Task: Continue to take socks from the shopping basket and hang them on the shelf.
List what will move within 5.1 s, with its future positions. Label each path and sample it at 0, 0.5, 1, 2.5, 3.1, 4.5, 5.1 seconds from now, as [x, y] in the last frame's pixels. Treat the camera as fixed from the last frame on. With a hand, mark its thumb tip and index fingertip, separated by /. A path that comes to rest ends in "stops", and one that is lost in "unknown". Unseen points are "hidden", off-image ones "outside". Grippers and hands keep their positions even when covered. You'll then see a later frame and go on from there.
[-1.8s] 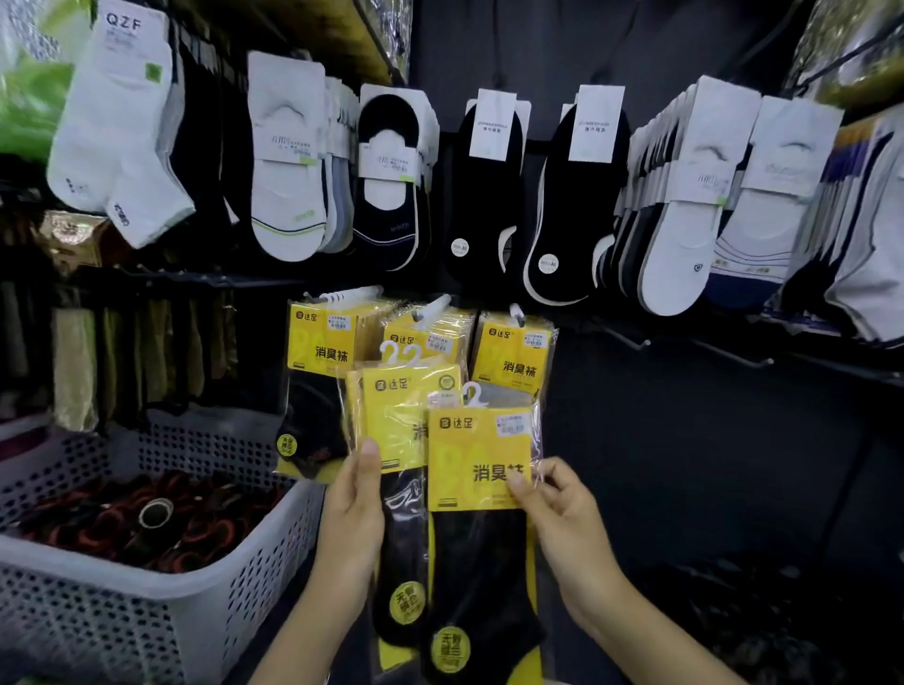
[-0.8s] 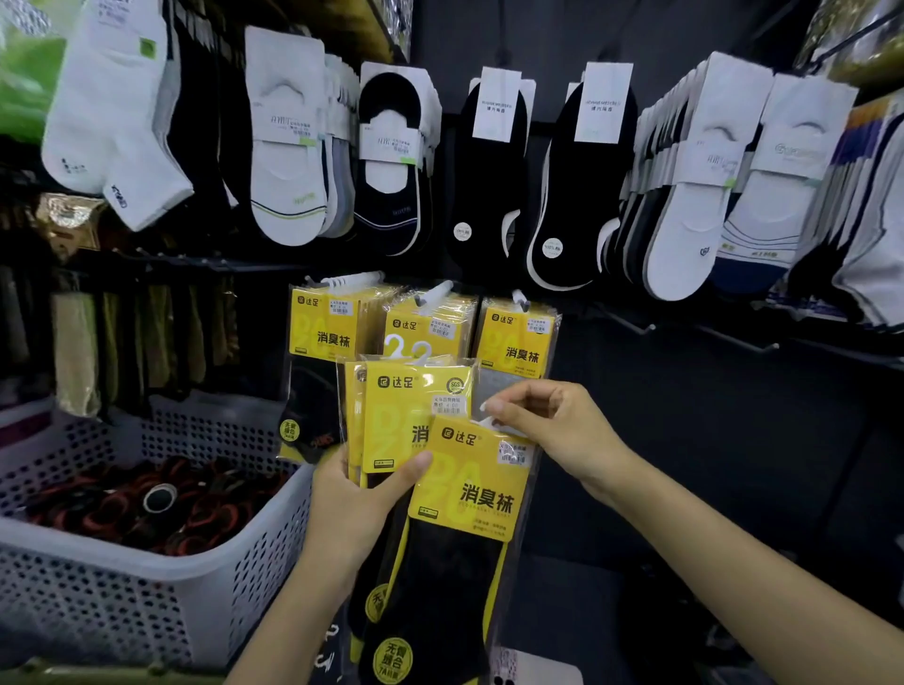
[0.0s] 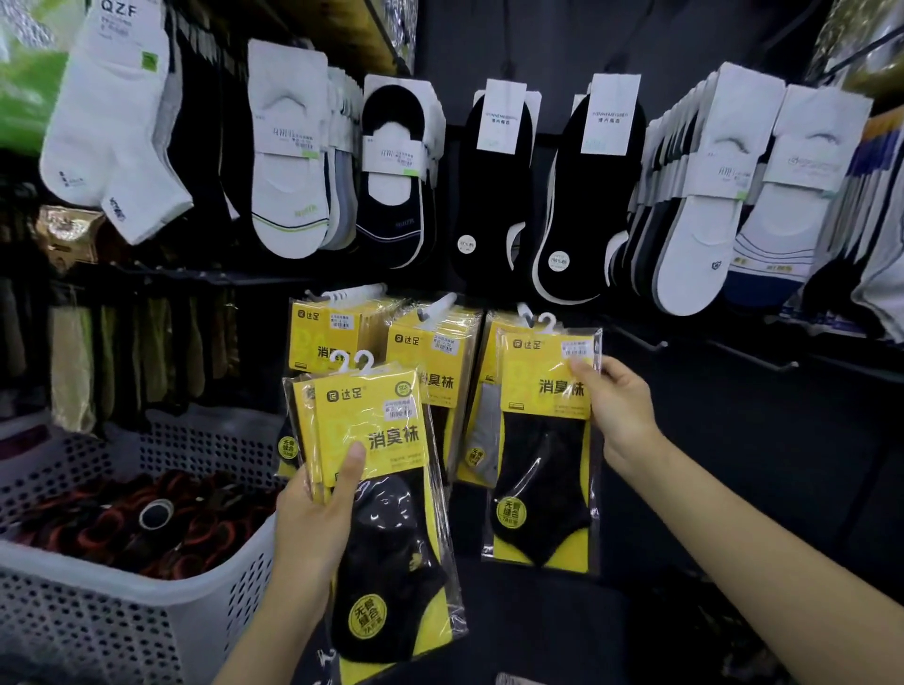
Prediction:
black socks in yellow pack: [544, 446] [512, 405] [520, 404] hidden hidden hidden hidden
black socks with small yellow logo in yellow pack: [384, 520] [384, 520] [438, 557] [515, 408] [500, 392] hidden hidden
gray SNRG socks in yellow pack: [304, 445] [312, 447] [374, 467] [401, 516] [528, 476] [505, 395] [505, 395]
left hand: [358, 446]/[361, 442] [359, 448]/[361, 445] [434, 475]/[421, 458] [374, 443]/[385, 435] [456, 481]/[474, 463] outside outside
right hand: [570, 358]/[566, 354] [548, 370]/[562, 375] [465, 465]/[466, 450] [541, 426]/[544, 432] [572, 418]/[563, 425] outside outside

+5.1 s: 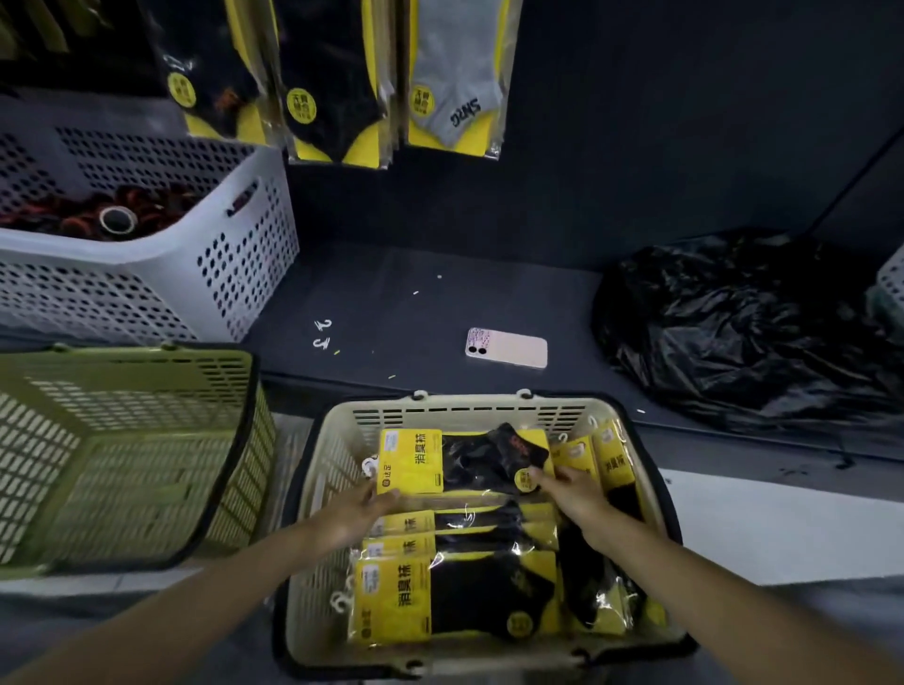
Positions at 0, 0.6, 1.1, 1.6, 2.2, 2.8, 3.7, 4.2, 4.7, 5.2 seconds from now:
black socks with red logo in yellow pack: [463, 462] [462, 387] [420, 355] [468, 435] [353, 182] [428, 32] outside outside outside hidden
black socks in yellow pack: hidden hidden hidden hidden hidden [258, 183] [236, 166] [278, 170] [275, 137] [272, 134]
left hand: [401, 489]/[398, 479] [380, 412]/[380, 418] [390, 356]/[393, 337] [455, 439]/[454, 403] [367, 135]/[362, 120] [242, 33]/[274, 76] [211, 24]/[239, 33] [256, 29]/[305, 53] [182, 14]/[243, 73] [182, 10]/[194, 17]
right hand: [524, 468]/[542, 471] [543, 398]/[538, 389] [498, 405]/[546, 356] [480, 427]/[493, 394] [441, 154]/[430, 139] outside [509, 15]/[510, 40] [379, 57]/[384, 47] outside outside

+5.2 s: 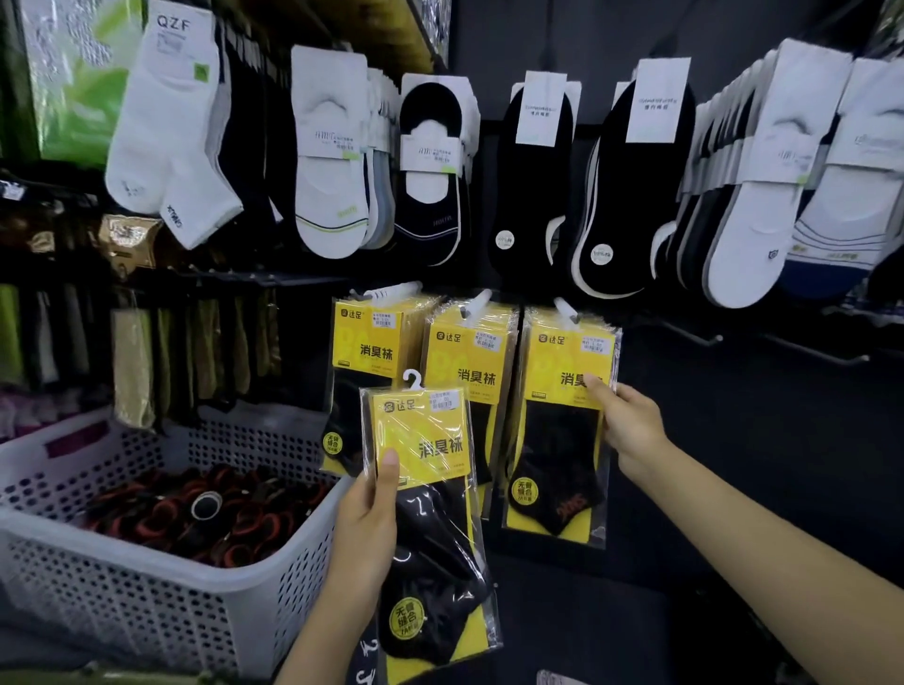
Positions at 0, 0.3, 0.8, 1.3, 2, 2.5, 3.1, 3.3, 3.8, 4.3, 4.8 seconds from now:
black socks with red logo in yellow pack: [561, 431] [562, 420] [578, 420] [578, 420] hidden hidden hidden hidden hidden hidden hidden
black socks in yellow pack: [431, 530] [433, 532] [489, 569] [584, 506] [556, 423] [546, 412] stops
white SNRG socks in yellow pack: hidden hidden [434, 464] [431, 525] [431, 527] [502, 544] [731, 495] [717, 475] [666, 451] [655, 437] [655, 437]
left hand: [394, 451]/[399, 452] [401, 455]/[407, 472] [478, 485]/[477, 476] [397, 451]/[421, 461] [394, 450]/[418, 452] [472, 463]/[499, 470] [700, 427]/[678, 407] [680, 421]/[668, 404] [651, 455]/[627, 437] outside outside
right hand: [584, 376]/[580, 382] [601, 422]/[611, 429] [515, 506]/[509, 490] [617, 444]/[608, 433] [583, 390]/[586, 402] [603, 451]/[593, 456] [786, 430]/[782, 430] [752, 408]/[749, 409] [705, 445]/[702, 453] outside outside

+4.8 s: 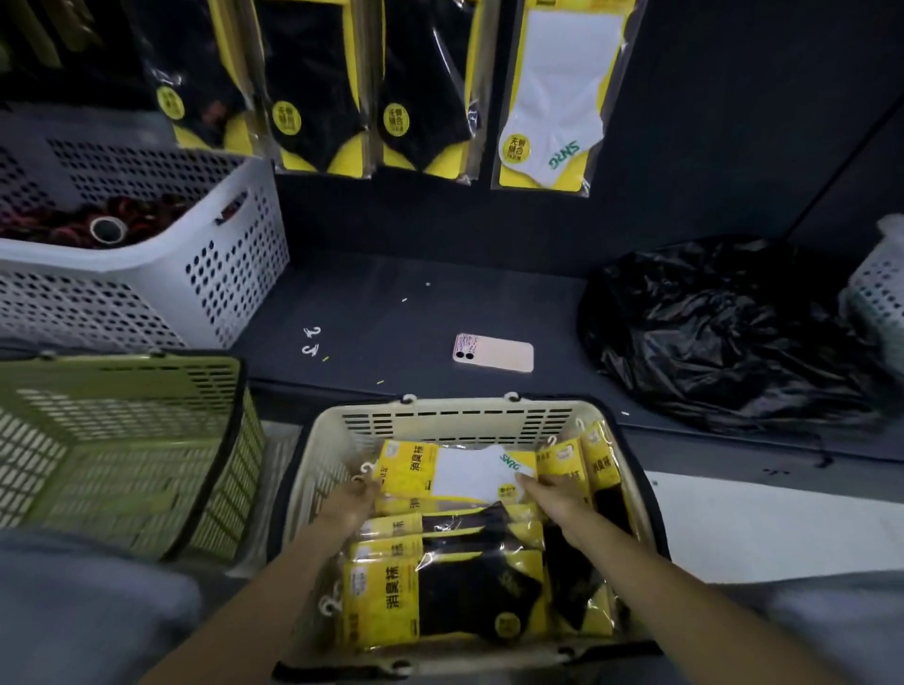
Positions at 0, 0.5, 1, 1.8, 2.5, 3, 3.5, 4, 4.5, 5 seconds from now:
white SNRG socks in yellow pack: [455, 473] [465, 378] [427, 345] [482, 402] [531, 173] outside outside outside outside hidden
plain gray socks in yellow pack: hidden [472, 440] [401, 402] [396, 301] [384, 85] outside outside outside outside outside
dark gray socks in yellow pack: hidden hidden hidden hidden [397, 163] [320, 82] [336, 95] [391, 116] [422, 200] [423, 206]
left hand: [379, 478]/[384, 502] [392, 398]/[373, 401] [398, 359]/[390, 351] [457, 398]/[464, 367] [405, 139]/[431, 138] [324, 58]/[351, 55] [341, 70]/[362, 58] [404, 82]/[412, 70] [359, 61]/[380, 49] [361, 63]/[382, 59]
right hand: [514, 475]/[521, 485] [535, 402]/[529, 388] [484, 406]/[510, 372] [483, 389]/[501, 362] [575, 134]/[567, 139] outside [622, 25]/[646, 41] [491, 90]/[484, 90] outside outside

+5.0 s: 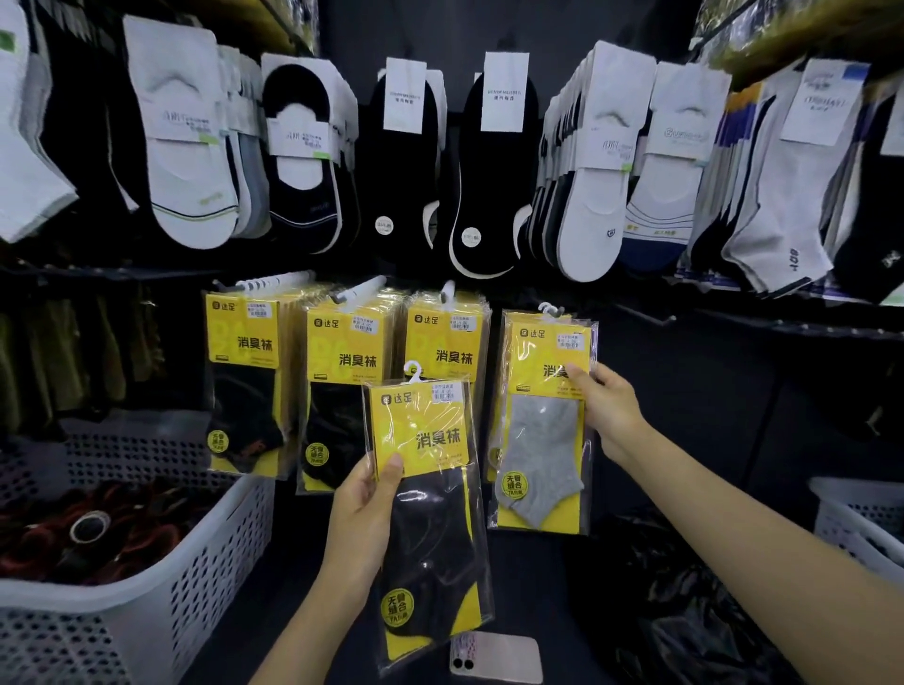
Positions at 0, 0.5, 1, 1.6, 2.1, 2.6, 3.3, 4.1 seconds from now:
plain gray socks in yellow pack: [544, 427] [566, 388] [566, 388] hidden hidden hidden hidden hidden
dark gray socks in yellow pack: [429, 520] [431, 522] [500, 517] [539, 435] [526, 409] stops
left hand: [400, 456]/[412, 442] [407, 466]/[421, 453] [502, 470]/[499, 445] [529, 409]/[512, 383] [492, 516]/[480, 490] outside outside outside
right hand: [568, 364]/[561, 365] [570, 424]/[569, 430] [549, 460]/[539, 455] [574, 377]/[570, 381] [576, 496]/[576, 488] outside outside outside

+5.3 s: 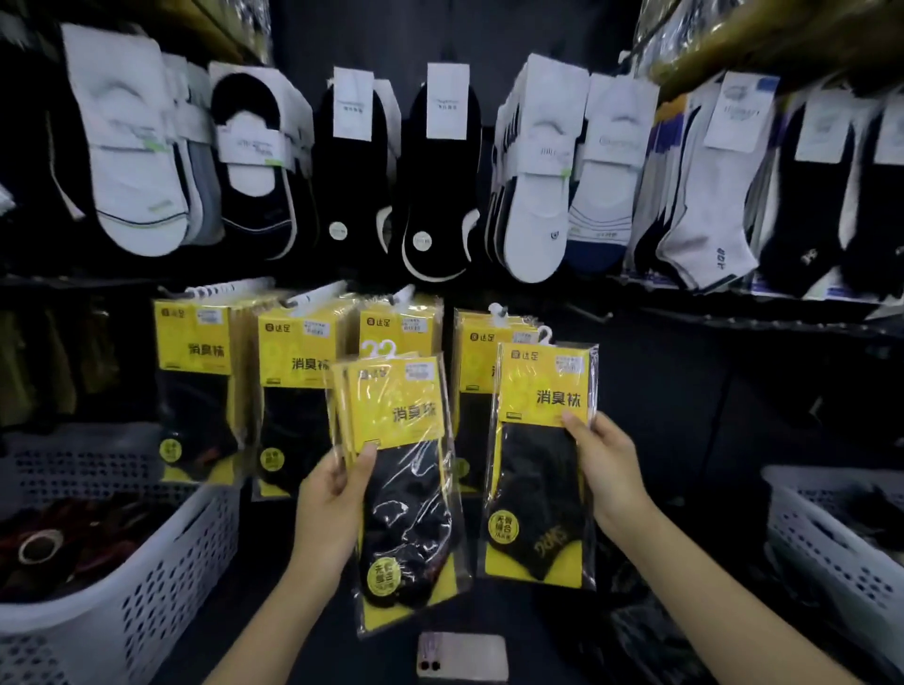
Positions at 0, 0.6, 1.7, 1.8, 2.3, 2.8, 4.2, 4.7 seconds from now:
black socks with yellow lettering in yellow pack: [541, 463] [494, 401] [466, 389] [466, 389] hidden hidden hidden hidden
black socks with red logo in yellow pack: [405, 487] [360, 462] [521, 445] [520, 426] [495, 407] [500, 361] hidden hidden
black socks in yellow pack: [339, 417] [282, 398] [387, 469] [389, 471] [390, 468] [444, 492] [494, 415] [491, 392]
left hand: [371, 446]/[382, 439] [317, 420]/[330, 413] [353, 429]/[365, 424] [353, 430]/[363, 423] [354, 428]/[363, 424] [424, 454]/[440, 452] [479, 417]/[448, 393] outside
right hand: [561, 413]/[557, 433] [508, 371]/[516, 386] [549, 392]/[539, 390] [543, 375]/[535, 375] [518, 387]/[523, 394] [483, 440]/[473, 440] [517, 386]/[521, 389] outside

